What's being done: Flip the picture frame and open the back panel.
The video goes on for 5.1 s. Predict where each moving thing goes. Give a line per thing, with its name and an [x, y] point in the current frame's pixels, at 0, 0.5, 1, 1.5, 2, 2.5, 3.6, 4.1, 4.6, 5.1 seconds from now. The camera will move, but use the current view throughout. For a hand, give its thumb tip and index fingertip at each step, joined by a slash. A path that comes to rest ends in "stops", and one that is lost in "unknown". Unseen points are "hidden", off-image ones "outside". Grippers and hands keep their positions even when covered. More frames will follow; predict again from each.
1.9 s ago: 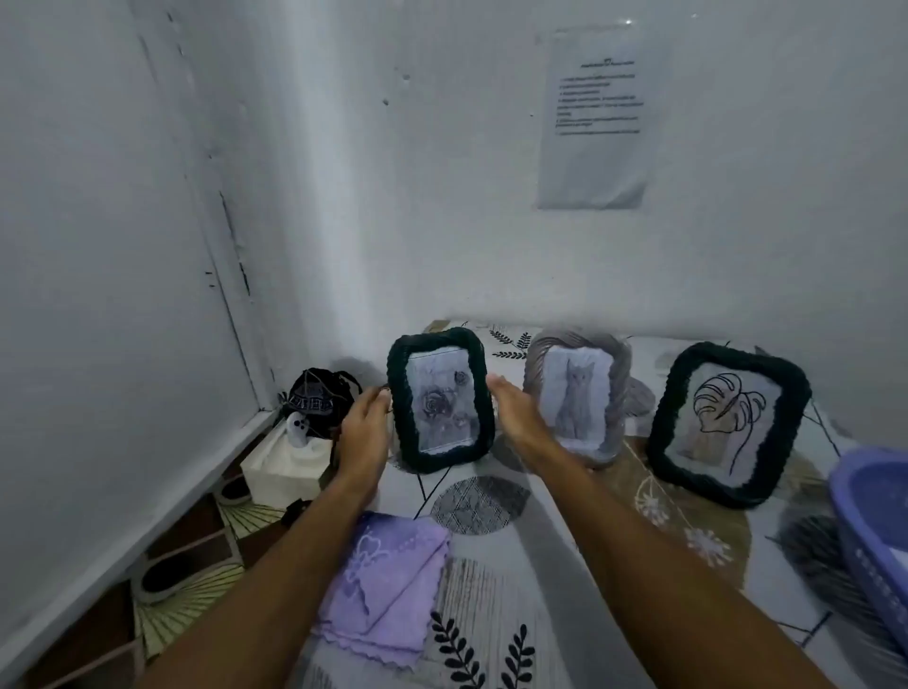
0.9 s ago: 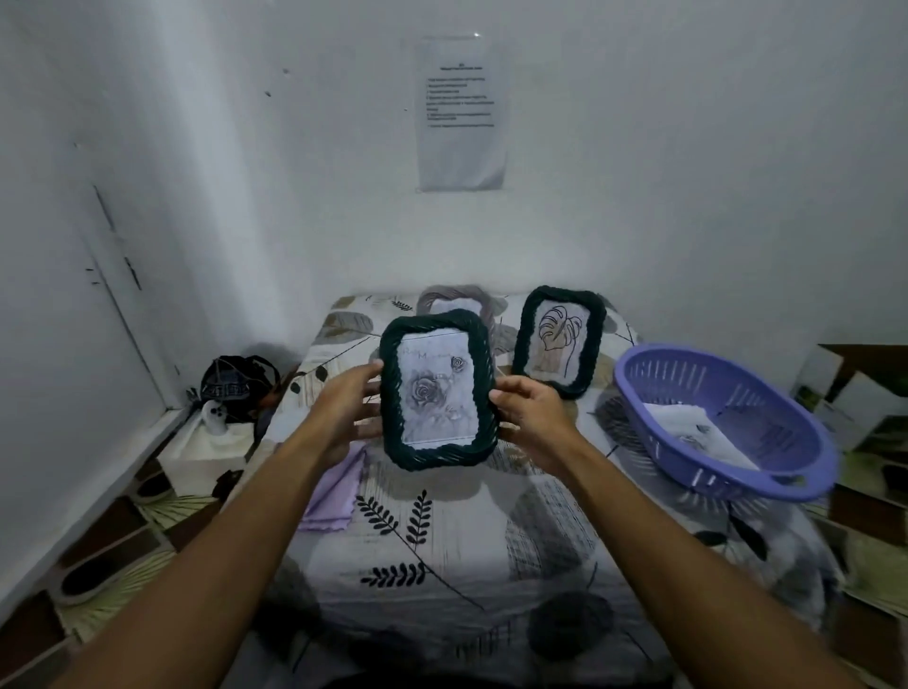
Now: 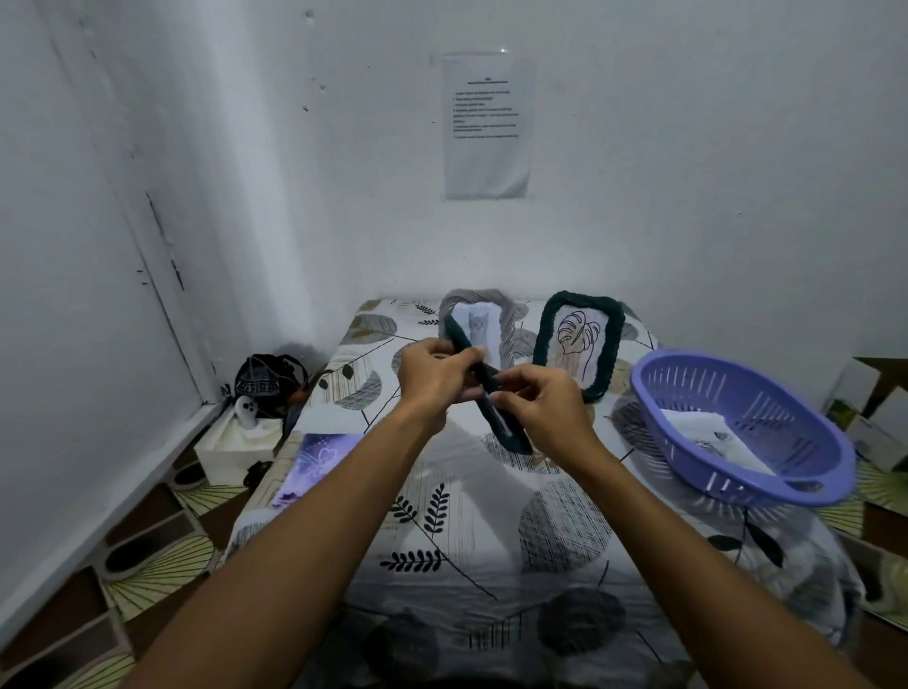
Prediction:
dark green picture frame: [487, 385] [483, 430] [480, 462] [475, 472] [480, 476] [479, 478] [477, 470] stops
brown cardboard back panel: hidden [484, 429] [479, 459] [475, 470] [479, 474] [480, 476] [476, 469] stops
left hand: [482, 354]/[468, 357] [439, 404]/[443, 400] [434, 432]/[438, 433] [439, 416]/[434, 427] [450, 423]/[439, 428] [444, 427]/[437, 428] [467, 489]/[438, 477] [452, 504]/[425, 476] [445, 505]/[426, 481] [437, 503]/[422, 478]
right hand: [492, 391]/[490, 381] [542, 378]/[530, 403] [515, 419]/[517, 442] [508, 420]/[511, 430] [496, 421]/[506, 435] [505, 426]/[506, 431] [483, 482]/[516, 475] [509, 500]/[527, 496] [512, 500]/[527, 493] [522, 499]/[529, 491]

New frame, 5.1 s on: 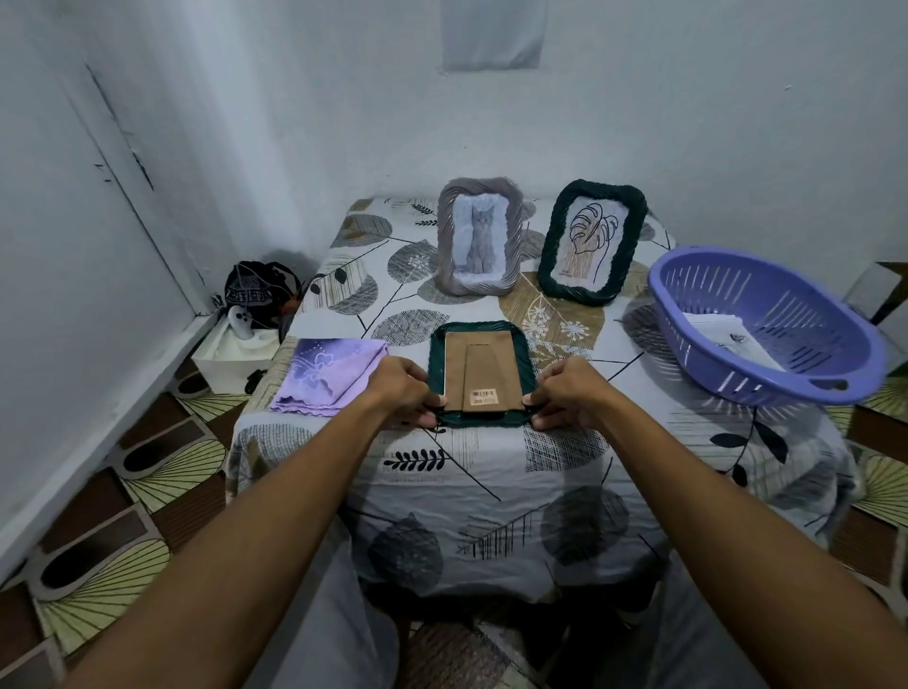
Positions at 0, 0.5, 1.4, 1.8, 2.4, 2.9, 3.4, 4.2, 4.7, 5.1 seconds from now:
dark green picture frame: [481, 372] [482, 374] [462, 376] [453, 378] [453, 377] [453, 377] [453, 377] [453, 377] [451, 376] [435, 377]
brown cardboard back panel: [481, 371] [482, 369] [462, 373] [453, 375] [454, 378] [454, 378] [454, 378] [454, 378] [452, 374] [436, 375]
folded purple cloth: [329, 375] [329, 375] [329, 375] [329, 375] [331, 376] [329, 377] [330, 352] [326, 325] stops
left hand: [440, 406]/[424, 382] [437, 407]/[426, 385] [409, 305]/[416, 329] [403, 306]/[406, 333] [302, 344]/[295, 339] [319, 346]/[310, 345] [316, 332]/[303, 327] [355, 299]/[348, 295] [415, 319]/[414, 335] [391, 318]/[393, 337]
right hand: [527, 401]/[535, 394] [529, 406]/[536, 392] [508, 323]/[508, 360] [499, 325]/[501, 361] [377, 325]/[382, 336] [363, 361]/[388, 346] [372, 344]/[387, 326] [423, 287]/[445, 302] [484, 335]/[497, 354] [471, 338]/[478, 357]

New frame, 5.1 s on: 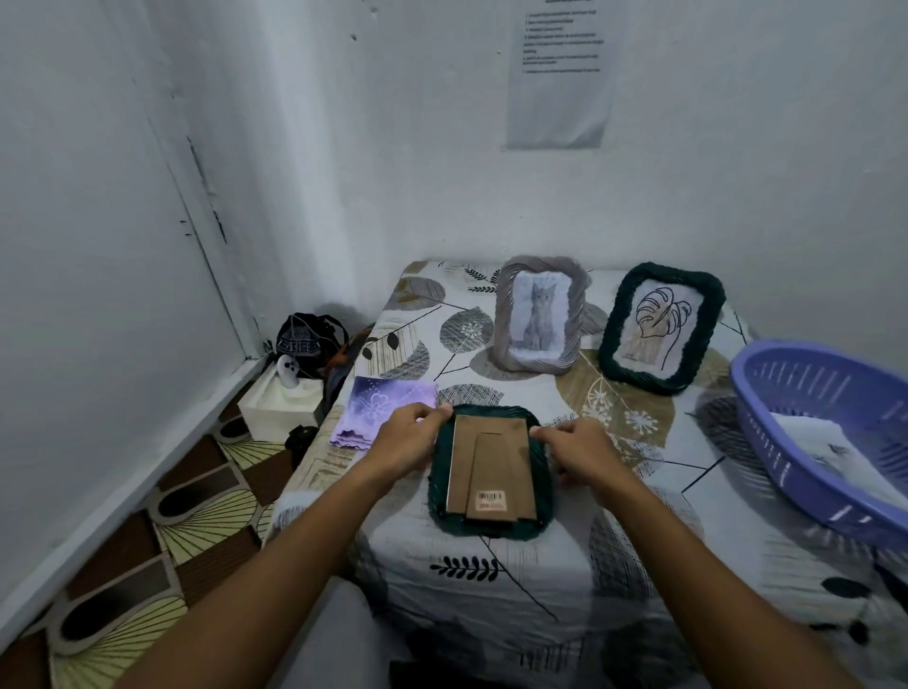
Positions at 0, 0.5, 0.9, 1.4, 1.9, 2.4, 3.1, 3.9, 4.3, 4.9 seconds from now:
brown cardboard back panel: [491, 466] [490, 466] [489, 460] [489, 461] [490, 466] [491, 465] [493, 458] [510, 440] [588, 455] [594, 472]
left hand: [448, 402]/[448, 421] [457, 401]/[463, 423] [454, 399]/[462, 419] [455, 399]/[465, 423] [454, 401]/[461, 425] [460, 400]/[468, 421] [454, 404]/[459, 420] [476, 427]/[484, 416] [554, 472]/[546, 414] [548, 541]/[555, 442]
right hand: [532, 429]/[539, 450] [538, 435]/[534, 446] [531, 447]/[536, 435] [515, 448]/[528, 448] [529, 452]/[528, 453] [499, 453]/[506, 443] [512, 449]/[504, 436] [521, 441]/[521, 413] [596, 454]/[600, 410] [599, 473]/[614, 428]

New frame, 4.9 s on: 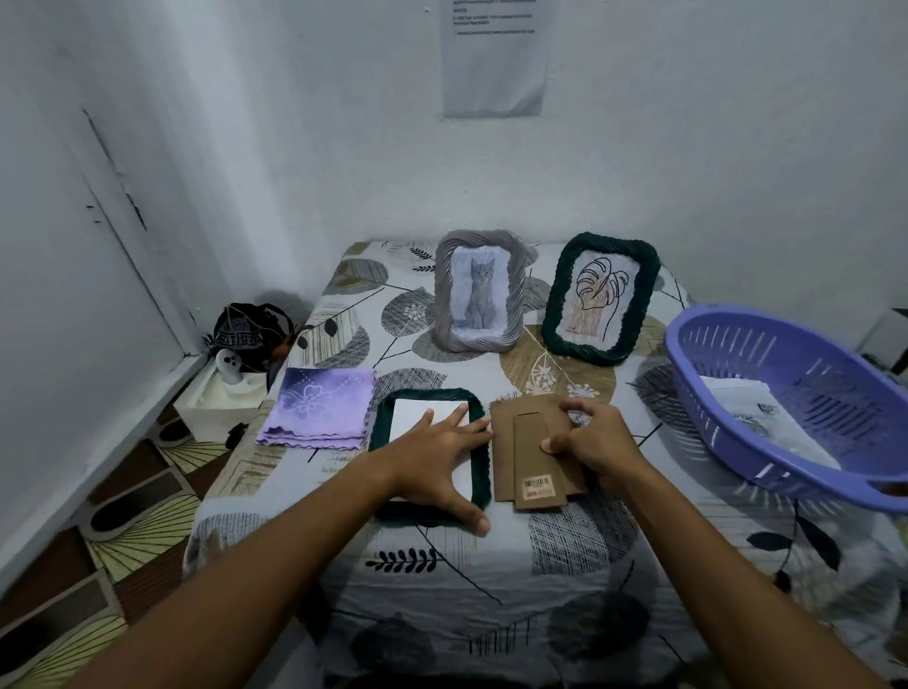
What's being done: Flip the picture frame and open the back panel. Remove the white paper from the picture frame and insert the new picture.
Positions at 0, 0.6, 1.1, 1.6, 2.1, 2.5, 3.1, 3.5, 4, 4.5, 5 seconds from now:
white paper with rose print: [428, 445] [428, 445] [428, 445] [422, 454] [424, 449] [436, 440] [561, 390] [650, 429] [689, 436] [685, 448] [685, 448]
purple plastic basket: [794, 406] [794, 406] [794, 406] [794, 406] [794, 406] [794, 406] [794, 406] [856, 404] [843, 402] [812, 407] [787, 411]
left hand: [487, 524]/[496, 422] [488, 527]/[496, 424] [443, 472]/[419, 394] [435, 470]/[406, 387] [433, 470]/[409, 388] [428, 445]/[407, 385] [522, 387]/[518, 363] [620, 421]/[614, 398] [668, 427]/[660, 401] [652, 385]/[634, 384] [710, 378]/[687, 361]
right hand: [540, 450]/[555, 403] [534, 456]/[566, 432] [483, 435]/[472, 427] [475, 438]/[473, 431] [456, 437]/[466, 421] [469, 425]/[473, 426] [611, 358]/[615, 361] [693, 402]/[697, 375] [706, 394]/[701, 377] [714, 379]/[715, 388] [766, 441]/[795, 416]

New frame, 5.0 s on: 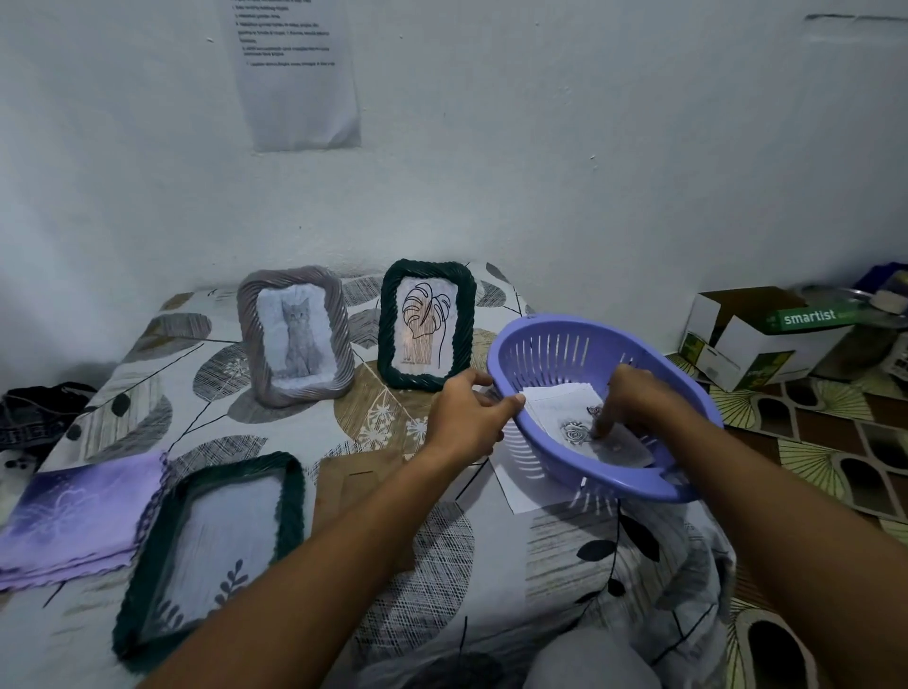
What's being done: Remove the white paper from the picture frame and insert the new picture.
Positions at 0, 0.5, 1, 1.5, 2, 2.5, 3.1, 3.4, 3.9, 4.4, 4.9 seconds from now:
white paper with gray flower drawing: [582, 425] [582, 415] [570, 367] [398, 408] [224, 533] [203, 545] [201, 553] [200, 555] [201, 555] [196, 554] [191, 555]
left hand: [520, 394]/[498, 380] [522, 393]/[498, 380] [537, 311]/[563, 333] [358, 383]/[374, 379] [154, 518]/[150, 492] [179, 592]/[195, 530] [199, 591]/[207, 527] [171, 601]/[204, 506] [171, 608]/[204, 509] [167, 616]/[204, 512] [154, 624]/[203, 512]
right hand: [591, 443]/[612, 412] [596, 409]/[620, 405] [548, 343]/[551, 351] [425, 385]/[415, 350] [276, 503]/[272, 478] [253, 517]/[263, 505] [235, 573]/[249, 492] [247, 572]/[247, 496] [246, 586]/[247, 503] [248, 597]/[246, 504] [251, 601]/[246, 504]

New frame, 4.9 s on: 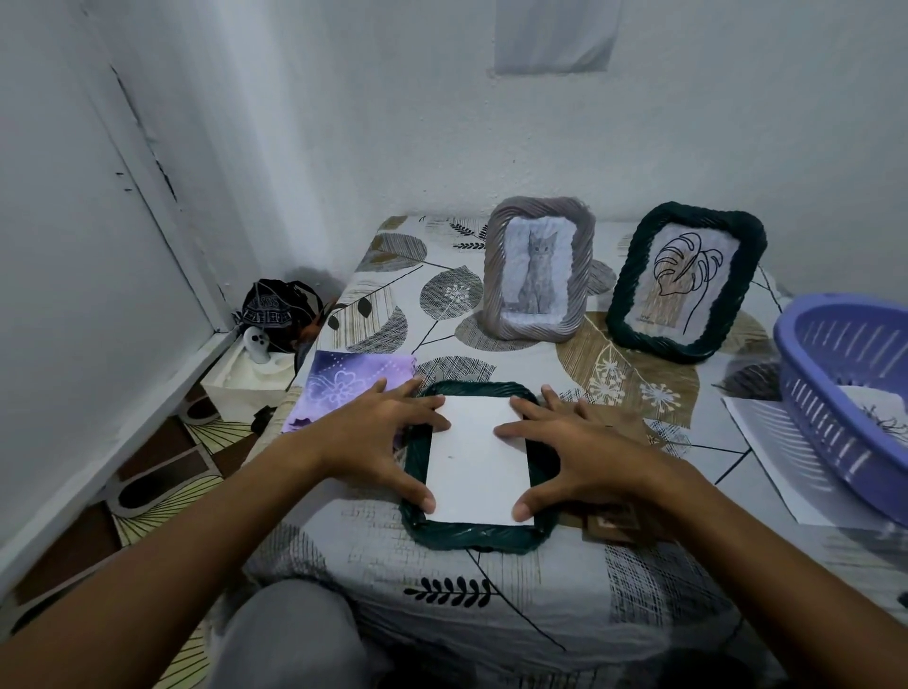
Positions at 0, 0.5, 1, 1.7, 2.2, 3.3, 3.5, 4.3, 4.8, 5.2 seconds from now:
brown cardboard back panel: [611, 475] [611, 475] [611, 475] [611, 475] [624, 478] [521, 428] [491, 441] [486, 438] stops
white paper with gray flower drawing: [478, 459] [479, 459] [485, 476] stops
left hand: [435, 507]/[453, 420] [436, 506]/[453, 419] [460, 452]/[453, 374] [478, 434]/[452, 372] [658, 468]/[621, 395] [476, 419]/[469, 405] [446, 438]/[443, 419] stops
right hand: [512, 516]/[491, 424] [510, 515]/[492, 423] [523, 430]/[523, 385] [553, 409]/[544, 395] [677, 431]/[656, 418] [562, 428]/[555, 399] [529, 440]/[523, 416] [522, 438]/[520, 415] stops

